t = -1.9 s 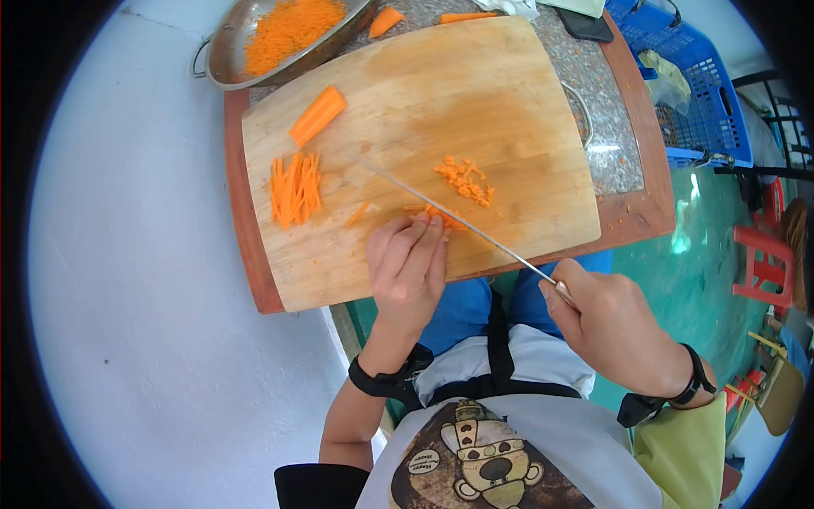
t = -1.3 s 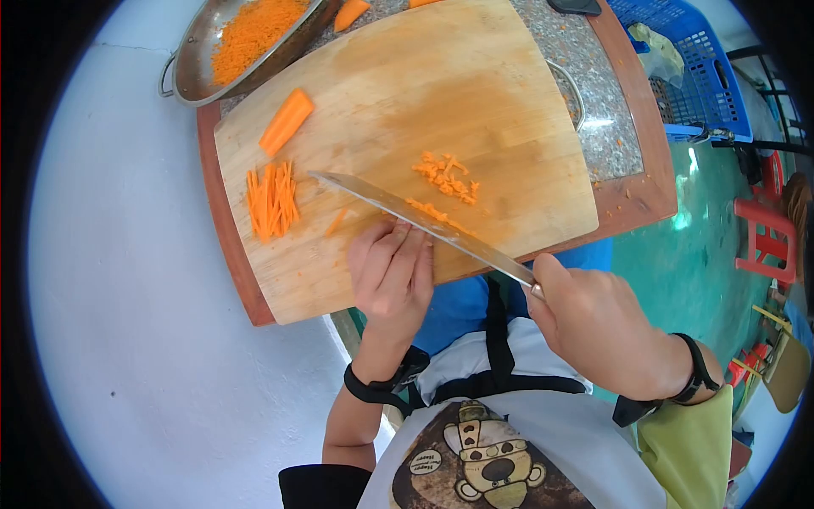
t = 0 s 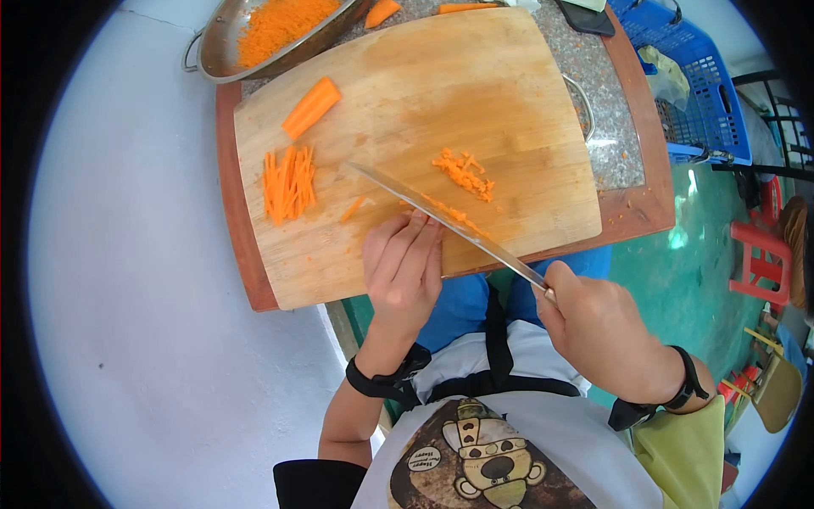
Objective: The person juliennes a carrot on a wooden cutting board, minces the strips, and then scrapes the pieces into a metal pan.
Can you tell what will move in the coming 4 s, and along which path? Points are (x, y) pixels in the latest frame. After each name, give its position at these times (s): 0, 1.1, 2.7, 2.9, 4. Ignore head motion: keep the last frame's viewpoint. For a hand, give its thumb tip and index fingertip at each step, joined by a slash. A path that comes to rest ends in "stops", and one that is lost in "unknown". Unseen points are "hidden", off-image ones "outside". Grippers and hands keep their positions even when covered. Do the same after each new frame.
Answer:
steel kitchen cleaver: (455, 227) (467, 220) (446, 197) (429, 177) (454, 236)
right hand: (537, 303)/(556, 296) (536, 311)/(557, 308) (497, 286)/(511, 291) (486, 267)/(499, 266) (515, 294)/(534, 290)

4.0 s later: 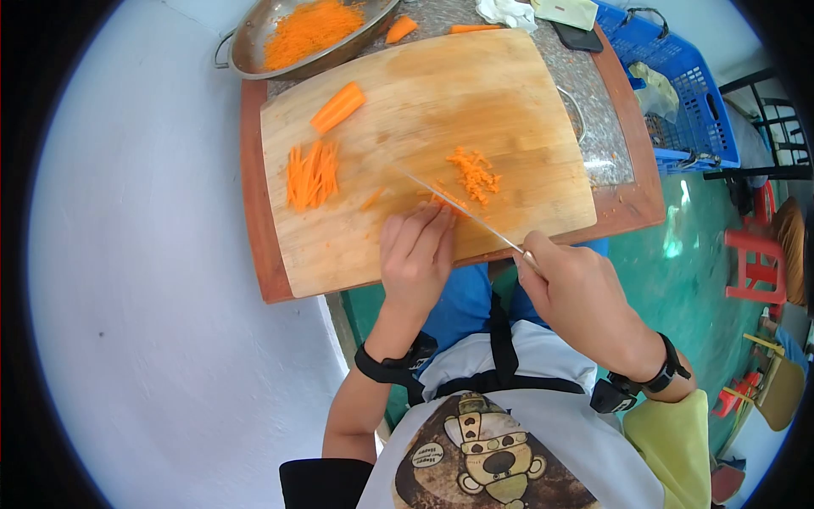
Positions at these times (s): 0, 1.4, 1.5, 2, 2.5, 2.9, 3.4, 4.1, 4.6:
steel kitchen cleaver: (468, 215) (458, 192) (460, 194) (458, 197) (462, 209) (445, 188) (456, 202) stops

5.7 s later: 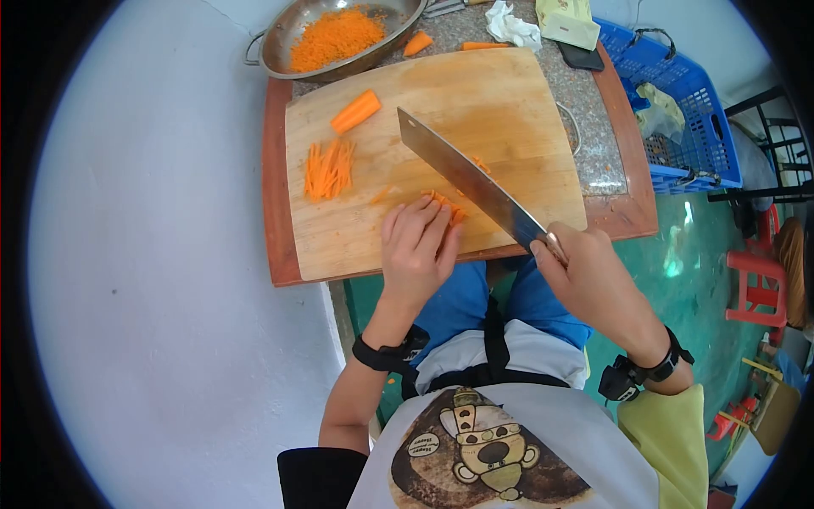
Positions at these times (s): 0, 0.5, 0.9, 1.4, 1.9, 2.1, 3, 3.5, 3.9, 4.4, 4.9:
steel kitchen cleaver: (476, 183) (480, 187) (474, 191) (464, 205) (463, 220) (459, 216) (459, 194) (471, 185) (469, 193) (463, 177) (454, 195)
right hand: (538, 246)/(555, 257) (543, 249)/(559, 261) (540, 254)/(558, 266) (528, 269)/(548, 274) (525, 281)/(540, 276) (524, 283)/(538, 273) (526, 256)/(545, 261) (531, 251)/(549, 255) (531, 249)/(550, 256) (525, 240)/(546, 249) (522, 245)/(539, 245)

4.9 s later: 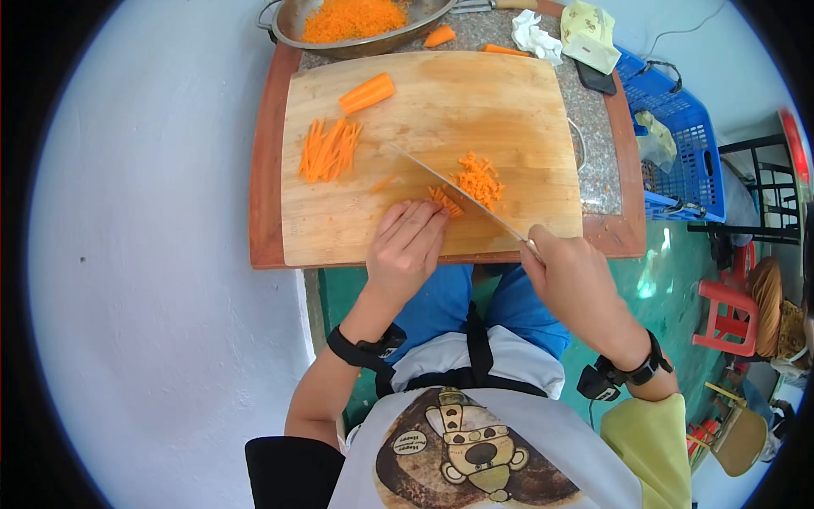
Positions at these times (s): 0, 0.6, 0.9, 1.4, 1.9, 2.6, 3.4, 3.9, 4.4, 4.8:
steel kitchen cleaver: (464, 195) (486, 190) (479, 197) (475, 208) (471, 211) (460, 213) (474, 206) (466, 211) (462, 211) (476, 200)
right hand: (527, 253)/(543, 256) (545, 255)/(564, 264) (540, 257)/(559, 266) (536, 254)/(556, 258) (532, 269)/(550, 273) (522, 273)/(537, 271) (536, 269)/(552, 275) (530, 271)/(543, 272) (524, 273)/(540, 270) (538, 256)/(554, 265)

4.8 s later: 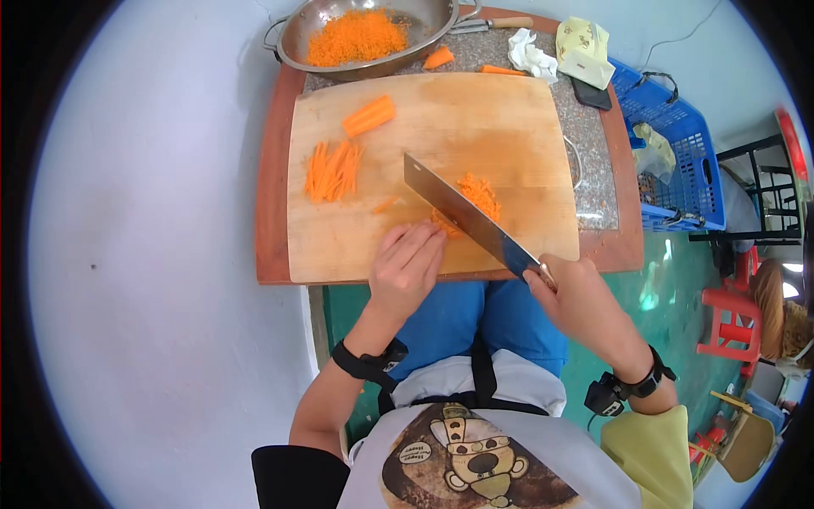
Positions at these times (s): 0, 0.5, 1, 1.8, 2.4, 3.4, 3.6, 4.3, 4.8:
steel kitchen cleaver: (473, 220) (488, 212) (487, 215) (490, 207) (482, 199) (462, 220) (457, 220) (451, 239) (469, 228)
right hand: (533, 273)/(548, 281) (545, 271)/(559, 279) (544, 274)/(560, 280) (547, 268)/(562, 273) (537, 259)/(555, 269) (524, 275)/(543, 283) (522, 278)/(541, 283) (511, 301)/(526, 292) (522, 285)/(536, 289)

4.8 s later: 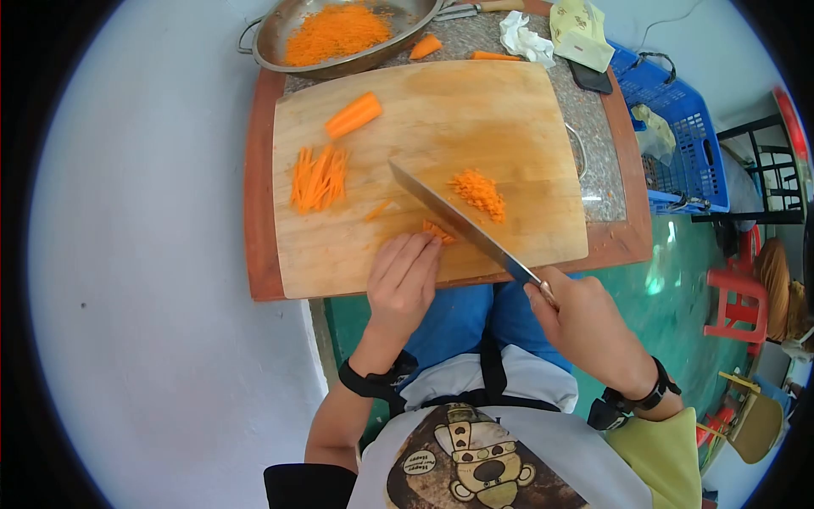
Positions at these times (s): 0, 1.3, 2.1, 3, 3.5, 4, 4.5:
steel kitchen cleaver: (471, 232) (459, 250) (479, 239) (473, 252) (490, 235) (491, 228) (485, 246)
left hand: (433, 248)/(435, 240) (432, 251)/(432, 243) (431, 250)/(431, 242) (432, 249)/(431, 245) (432, 250)/(430, 244) (431, 251)/(430, 241) (424, 261)/(417, 247)
right hand: (531, 292)/(546, 295) (526, 309)/(544, 304) (548, 303)/(570, 309) (541, 305)/(560, 303) (554, 293)/(568, 298) (560, 292)/(571, 296) (551, 307)/(573, 315)

